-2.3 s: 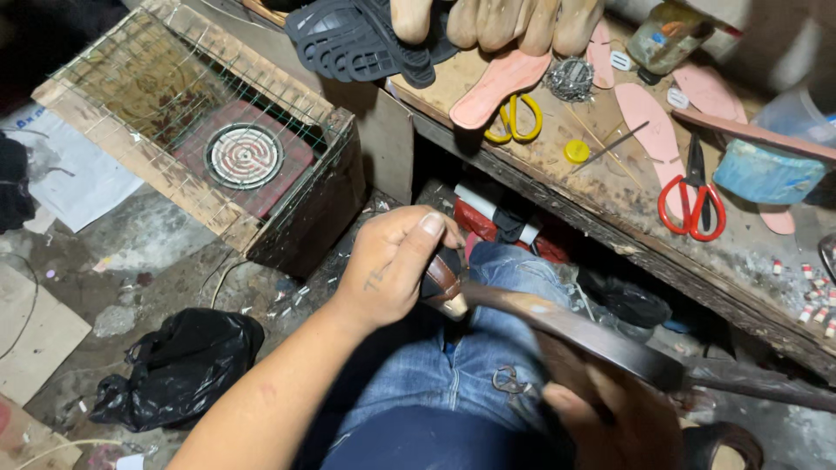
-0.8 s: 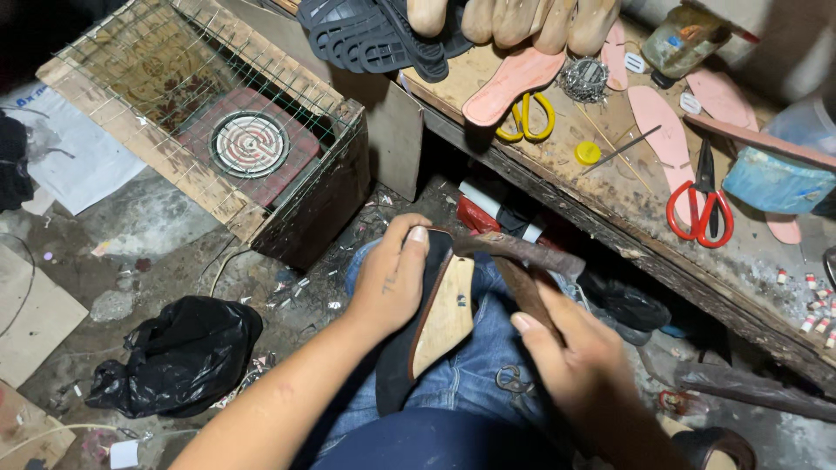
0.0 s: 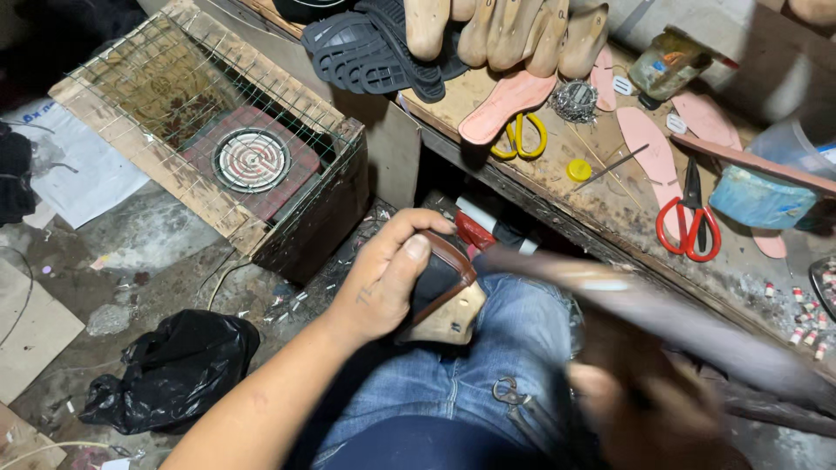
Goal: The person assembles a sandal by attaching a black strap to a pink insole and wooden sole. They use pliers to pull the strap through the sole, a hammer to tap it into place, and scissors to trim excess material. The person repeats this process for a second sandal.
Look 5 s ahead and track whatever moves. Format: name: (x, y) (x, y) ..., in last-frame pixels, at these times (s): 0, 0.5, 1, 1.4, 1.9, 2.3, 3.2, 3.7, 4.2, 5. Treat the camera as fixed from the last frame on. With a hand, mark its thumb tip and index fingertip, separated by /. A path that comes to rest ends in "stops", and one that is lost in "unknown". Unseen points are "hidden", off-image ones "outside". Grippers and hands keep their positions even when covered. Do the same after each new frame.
black shoe with brown trim on a wooden last: (438, 298) (393, 302) (397, 317) (418, 347) (403, 301) (392, 304) (424, 313) (454, 362) (441, 353) (413, 305)
wooden-handled cobbler's hammer: (607, 333) (547, 323) (530, 343) (559, 362) (622, 236) (629, 223) (632, 233) stops
red-handled scissors: (690, 210) (690, 210) (690, 210) (690, 210) (690, 210) (690, 210) (677, 237) (539, 340) (514, 359) (510, 365)
left hand: (423, 248)/(445, 236) (375, 243)/(411, 252) (389, 242)/(424, 255) (429, 277)/(454, 281) (386, 256)/(415, 243) (374, 273)/(408, 268) (420, 282)/(450, 273) (508, 315)/(518, 305) (478, 292)/(485, 301) (399, 225)/(416, 239)
right hand: (580, 368)/(597, 307) (531, 355)/(520, 328) (530, 381)/(539, 318) (552, 407)/(556, 332) (612, 273)/(635, 228) (616, 258)/(641, 225) (647, 281)/(640, 266) (590, 383)/(516, 373) (585, 391)/(509, 414) (503, 420)/(521, 359)

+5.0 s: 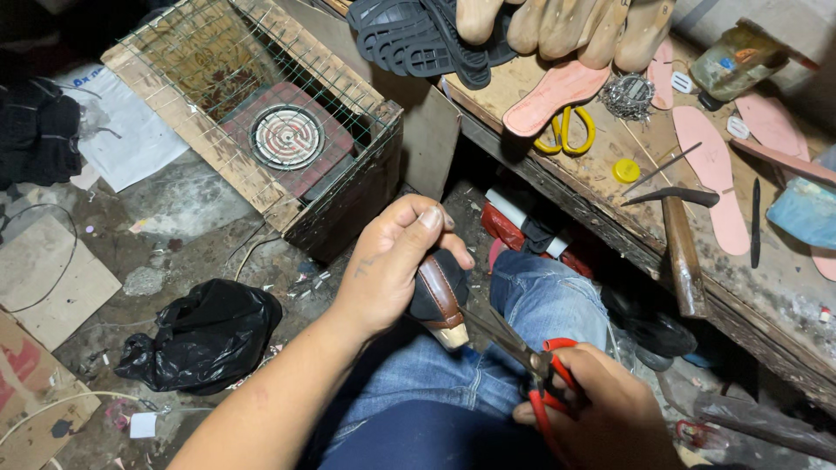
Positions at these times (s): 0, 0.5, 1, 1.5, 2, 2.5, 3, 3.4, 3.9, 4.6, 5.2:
black shoe with brown trim on a wooden last: (440, 295) (445, 294) (444, 293) (444, 291) (431, 300) (392, 277) (460, 275) (456, 294) (416, 332) (398, 354) (399, 358)
red-handled scissors: (538, 367) (546, 359) (549, 355) (548, 353) (572, 344) (558, 334) (562, 339) (567, 338) (572, 336) (533, 339) (521, 330)
left hand: (433, 213)/(448, 229) (439, 212)/(455, 226) (440, 210)/(455, 224) (440, 207)/(455, 224) (428, 211)/(452, 227) (347, 181)/(392, 187) (454, 264)/(460, 212) (461, 296)/(453, 236) (434, 240)/(461, 239) (411, 222)/(477, 267) (419, 230)/(487, 274)
right hand: (520, 418)/(543, 359) (525, 406)/(549, 355) (527, 400)/(553, 353) (526, 398)/(550, 356) (545, 379)/(571, 354) (535, 372)/(553, 328) (534, 378)/(546, 332) (534, 376)/(565, 336) (538, 372)/(571, 344) (505, 377)/(540, 354) (495, 364)/(536, 351)

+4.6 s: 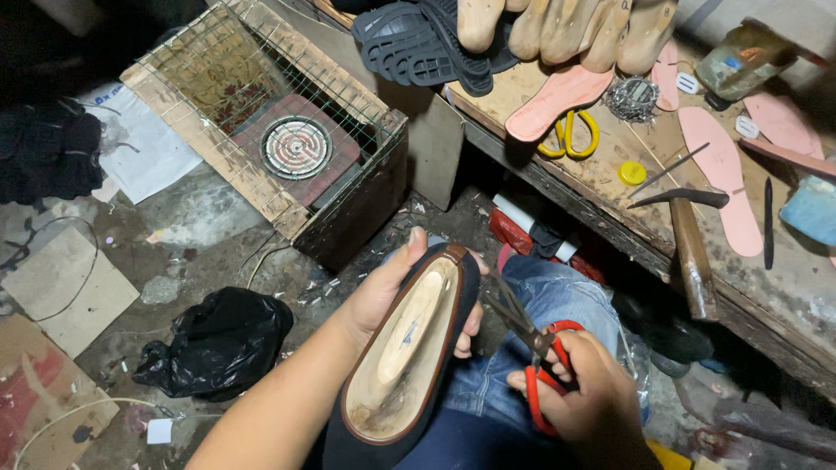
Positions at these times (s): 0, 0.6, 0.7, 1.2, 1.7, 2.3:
black shoe with brown trim on a wooden last: (405, 359) (406, 364) (406, 364) (407, 363) (406, 359) (474, 282)
red-handled scissors: (539, 343) (528, 335) (527, 334) (533, 331) (553, 323) (773, 256)
left hand: (416, 229)/(482, 272) (424, 236)/(492, 279) (424, 236)/(493, 279) (426, 238)/(493, 284) (415, 234)/(487, 277) (405, 232)/(422, 224)
right hand: (514, 383)/(549, 359) (503, 369)/(545, 356) (504, 369)/(544, 357) (510, 360)/(552, 341) (520, 348)/(554, 319) (755, 271)/(798, 268)

